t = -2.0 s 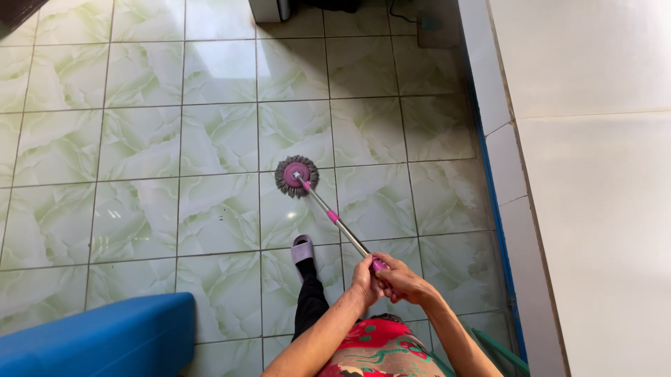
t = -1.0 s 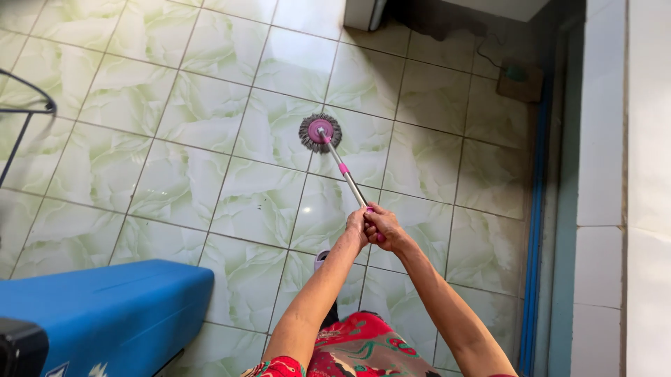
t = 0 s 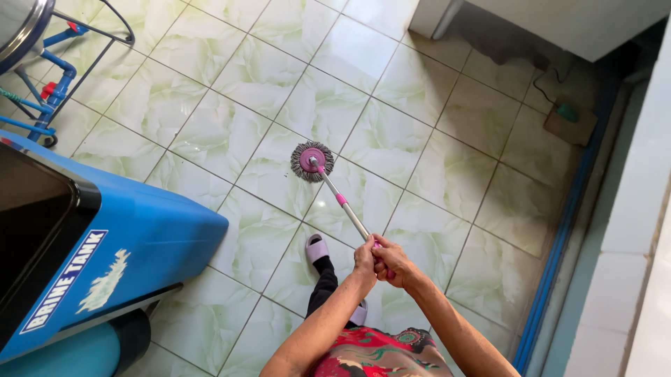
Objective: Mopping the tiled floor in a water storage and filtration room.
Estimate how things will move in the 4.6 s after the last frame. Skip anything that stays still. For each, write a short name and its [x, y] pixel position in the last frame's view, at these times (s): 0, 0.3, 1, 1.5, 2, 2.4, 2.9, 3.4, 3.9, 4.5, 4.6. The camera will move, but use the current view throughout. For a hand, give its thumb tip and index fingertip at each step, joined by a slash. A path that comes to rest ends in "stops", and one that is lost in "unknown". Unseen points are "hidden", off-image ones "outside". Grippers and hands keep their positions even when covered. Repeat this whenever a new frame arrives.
pink spin mop with metal handle: [341, 199] [311, 141] [308, 148] [315, 209] [260, 156] [263, 160] [269, 163] [214, 137] [148, 116] [237, 145] [239, 145]
left hand: [369, 234]/[373, 248] [335, 177]/[341, 186] [339, 187]/[348, 190] [356, 228]/[376, 229] [299, 174]/[314, 174] [308, 181]/[322, 183] [314, 172]/[326, 169] [260, 147]/[273, 144] [187, 132]/[187, 135] [274, 157]/[279, 157] [277, 157]/[286, 160]
right hand: [373, 250]/[366, 235] [337, 183]/[331, 173] [346, 193]/[342, 179] [367, 243]/[357, 230] [302, 177]/[293, 167] [311, 183]/[301, 172] [322, 170]/[310, 163] [262, 140]/[252, 139] [187, 125]/[178, 122] [279, 156]/[277, 154] [283, 156]/[283, 155]

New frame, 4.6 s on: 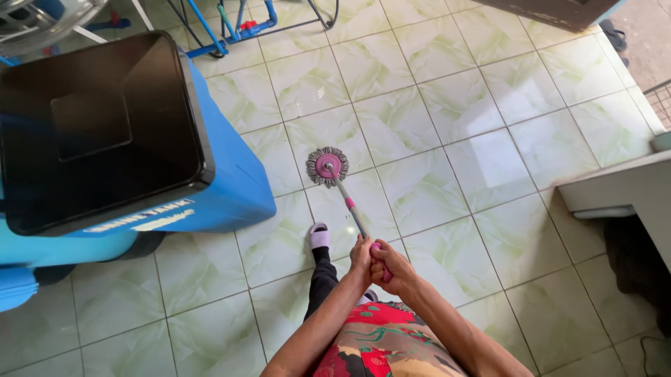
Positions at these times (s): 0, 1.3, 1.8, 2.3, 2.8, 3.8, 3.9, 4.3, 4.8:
pink spin mop with metal handle: [349, 203] [348, 147] [377, 184] [372, 164] [367, 122] [350, 32] [347, 32] [336, 13] [331, 35]
left hand: [367, 234]/[370, 242] [363, 182]/[365, 184] [395, 220]/[392, 217] [390, 197]/[390, 195] [385, 153]/[382, 154] [372, 65]/[369, 67] [368, 62]/[366, 63] [355, 45]/[355, 48] [369, 61]/[371, 62]
right hand: [374, 246]/[374, 244] [367, 185]/[366, 181] [404, 230]/[401, 225] [398, 206]/[396, 195] [391, 156]/[388, 147] [381, 54]/[375, 52] [376, 48]/[373, 47] [363, 31]/[360, 28] [382, 48]/[373, 47]

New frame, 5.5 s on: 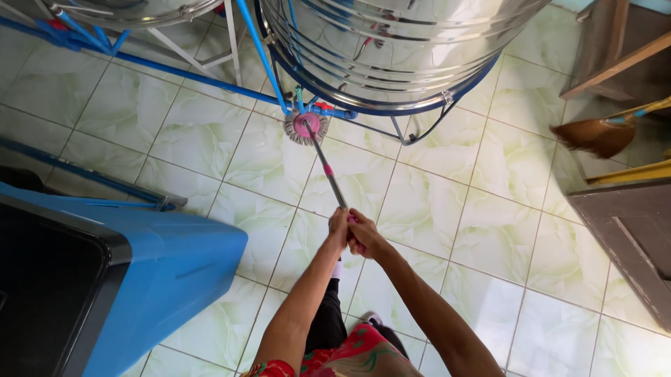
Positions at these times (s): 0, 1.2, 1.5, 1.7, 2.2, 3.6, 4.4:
pink spin mop with metal handle: [328, 170] [305, 183] [277, 159] [286, 169] [317, 210] [236, 151] [307, 146]
left hand: [345, 208]/[350, 211] [345, 209]/[358, 211] [314, 184]/[326, 192] [324, 196]/[336, 202] [373, 214]/[388, 212] [293, 168]/[310, 174] [360, 165]/[347, 167]
right hand: [349, 226]/[349, 210] [356, 217]/[349, 210] [322, 192]/[316, 184] [330, 200]/[326, 192] [393, 216]/[374, 210] [295, 161]/[289, 165] [372, 166]/[363, 164]

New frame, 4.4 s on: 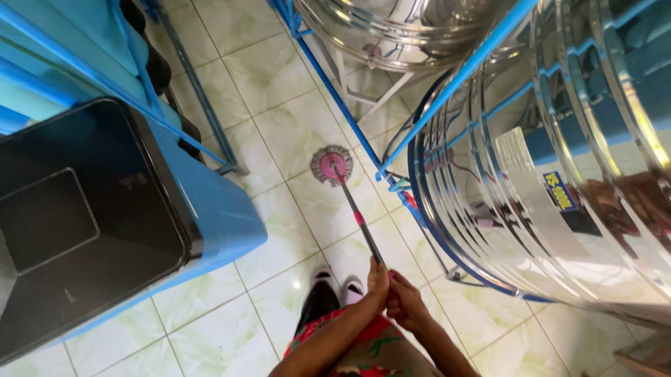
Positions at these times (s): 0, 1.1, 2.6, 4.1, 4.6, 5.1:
pink spin mop with metal handle: [359, 217] [337, 132] [300, 151] [332, 215] [296, 269] [300, 279]
left hand: [383, 262]/[372, 253] [352, 180]/[354, 183] [315, 201]/[310, 194] [318, 258]/[318, 248] [272, 321]/[277, 304] [269, 323]/[276, 306]
right hand: [391, 279]/[386, 270] [354, 176]/[353, 166] [315, 205]/[312, 203] [315, 266]/[313, 261] [263, 338]/[266, 328] [253, 338]/[257, 333]

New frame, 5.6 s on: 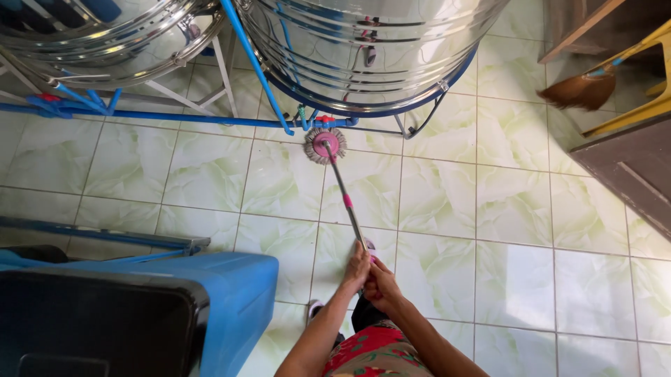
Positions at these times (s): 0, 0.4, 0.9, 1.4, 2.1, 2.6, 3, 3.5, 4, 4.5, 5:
pink spin mop with metal handle: [347, 200] [354, 233] [350, 249] [367, 336] [373, 350] [391, 273] [405, 275] [452, 349] [471, 359] [500, 281] [524, 188]
left hand: [367, 245]/[357, 237] [368, 280]/[362, 268] [358, 289]/[354, 279] outside/[367, 365] outside/[374, 372] [390, 307]/[390, 306] [412, 318]/[404, 303] outside/[444, 376] outside [499, 323]/[499, 324] [518, 222]/[518, 226]
right hand: [370, 261]/[367, 256] [369, 300]/[368, 290] [358, 307]/[357, 308] outside outside [389, 338]/[393, 330] [418, 342]/[417, 333] outside outside [507, 344]/[506, 336] [526, 236]/[527, 227]

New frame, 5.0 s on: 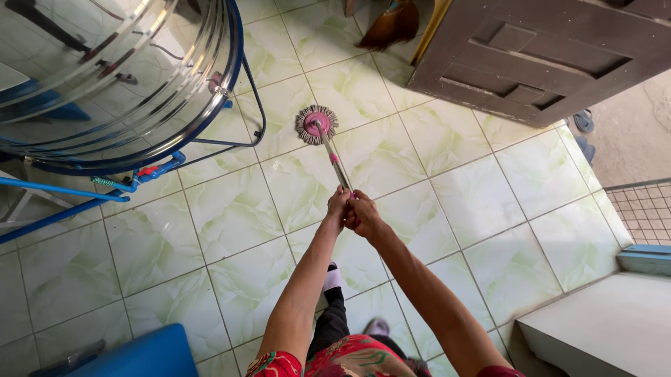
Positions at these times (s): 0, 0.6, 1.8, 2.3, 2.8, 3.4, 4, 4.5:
pink spin mop with metal handle: [333, 158] [348, 215] [314, 93] [368, 132] [333, 122] [299, 108] [331, 130] [251, 172]
left hand: [348, 190]/[350, 193] [387, 257]/[369, 248] [342, 116]/[352, 125] [426, 143]/[437, 141] [378, 126]/[380, 125] [345, 120]/[350, 120] [376, 106]/[383, 98] [296, 143]/[305, 136]
right hand: [349, 202]/[349, 192] [391, 264]/[385, 255] [355, 116]/[353, 114] [441, 139]/[427, 136] [392, 120]/[380, 120] [354, 101]/[345, 103] [388, 87]/[378, 96] [303, 128]/[291, 137]

